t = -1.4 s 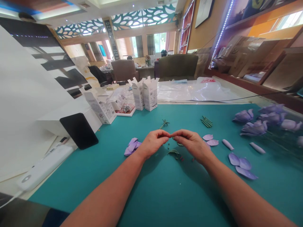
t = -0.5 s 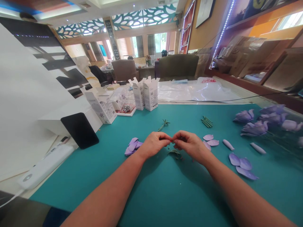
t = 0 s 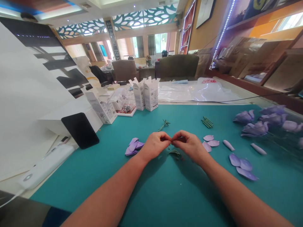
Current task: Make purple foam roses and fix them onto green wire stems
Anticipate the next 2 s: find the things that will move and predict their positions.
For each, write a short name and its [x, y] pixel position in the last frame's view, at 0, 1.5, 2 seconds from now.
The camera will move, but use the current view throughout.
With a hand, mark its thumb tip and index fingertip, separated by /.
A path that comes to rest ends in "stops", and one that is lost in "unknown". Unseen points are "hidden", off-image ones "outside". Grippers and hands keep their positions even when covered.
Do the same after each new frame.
left hand: [169, 143]/[172, 143] [174, 137]/[171, 138] [174, 137]/[171, 138]
right hand: [173, 142]/[173, 141] [172, 139]/[173, 139] [173, 136]/[173, 137]

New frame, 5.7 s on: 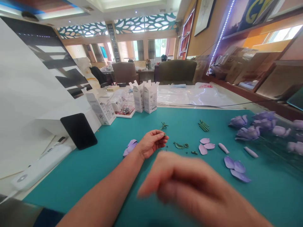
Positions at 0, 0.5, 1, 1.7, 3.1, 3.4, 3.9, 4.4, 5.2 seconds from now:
small green connector: [194, 153] [194, 153] [194, 153] [192, 151] [171, 138] stops
left hand: [165, 134]/[163, 135] [164, 134]/[163, 135] [164, 133]/[162, 134] [165, 134]/[164, 135] [171, 137]/[169, 139] stops

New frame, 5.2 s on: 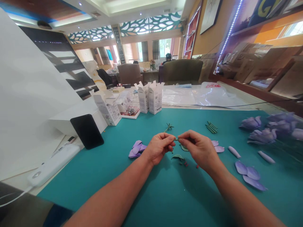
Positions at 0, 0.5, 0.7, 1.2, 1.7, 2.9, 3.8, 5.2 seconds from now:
left hand: [177, 137]/[173, 140] [177, 137]/[173, 140] [177, 136]/[173, 140] [176, 136]/[174, 139] [174, 137]/[175, 140] [173, 135]/[171, 137] [174, 137]/[173, 137] [178, 143]/[175, 144]
right hand: [180, 140]/[179, 142] [180, 140]/[179, 141] [180, 139]/[179, 142] [179, 139]/[178, 141] [179, 140]/[177, 140] [187, 136]/[183, 135] [195, 143]/[191, 145] [186, 156]/[183, 157]

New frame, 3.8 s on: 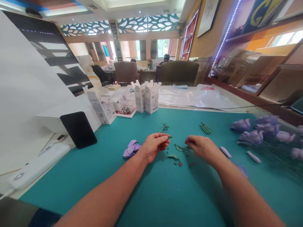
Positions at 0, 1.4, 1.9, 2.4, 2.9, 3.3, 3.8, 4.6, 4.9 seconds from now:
short green stem piece: [169, 137] [172, 144] [172, 142] [171, 142] [171, 141] [172, 141] [172, 143] [173, 143] [176, 141]
small green connector: [171, 137] [174, 144] [174, 142] [173, 141] [173, 141] [173, 140] [174, 141] hidden hidden
small red connector: [193, 164] [193, 164] [193, 164] [193, 164] [184, 150] [177, 139] [175, 141] [175, 141] hidden
left hand: [170, 138]/[169, 137] [174, 143]/[170, 144] [174, 142]/[170, 143] [173, 141]/[170, 142] [172, 142]/[172, 141] [174, 142]/[172, 141] [174, 144]/[172, 143] [175, 145]/[174, 147] [176, 144]/[175, 145]
right hand: [190, 144]/[185, 145] [181, 156]/[177, 157] [175, 143]/[173, 143] [197, 161]/[194, 163] [194, 157]/[191, 159] [179, 142]/[176, 141] [176, 140]/[177, 141] [176, 141]/[176, 143] [178, 139]/[178, 140]

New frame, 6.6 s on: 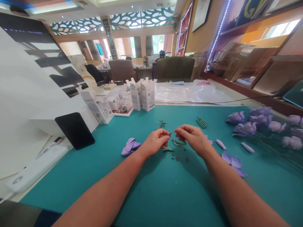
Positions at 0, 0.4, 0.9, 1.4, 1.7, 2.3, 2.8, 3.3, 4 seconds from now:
green rose calyx: [185, 143] [185, 143] [184, 143] [182, 132] [176, 132] [173, 135] stops
right hand: [176, 130]/[176, 134] [188, 136]/[184, 135] [189, 143]/[185, 143] [182, 134]/[181, 131] [178, 135]/[175, 132] [175, 136]/[176, 137] [174, 136]/[174, 138] [173, 137]/[175, 140] [173, 137]/[175, 141]

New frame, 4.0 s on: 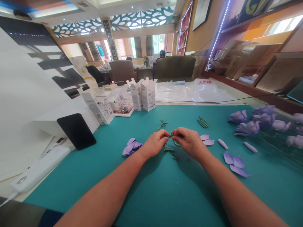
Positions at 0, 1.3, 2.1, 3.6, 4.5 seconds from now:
right hand: [174, 137]/[175, 140] [175, 134]/[176, 137] [174, 136]/[174, 135] [202, 127]/[197, 126] [221, 140]/[218, 138]

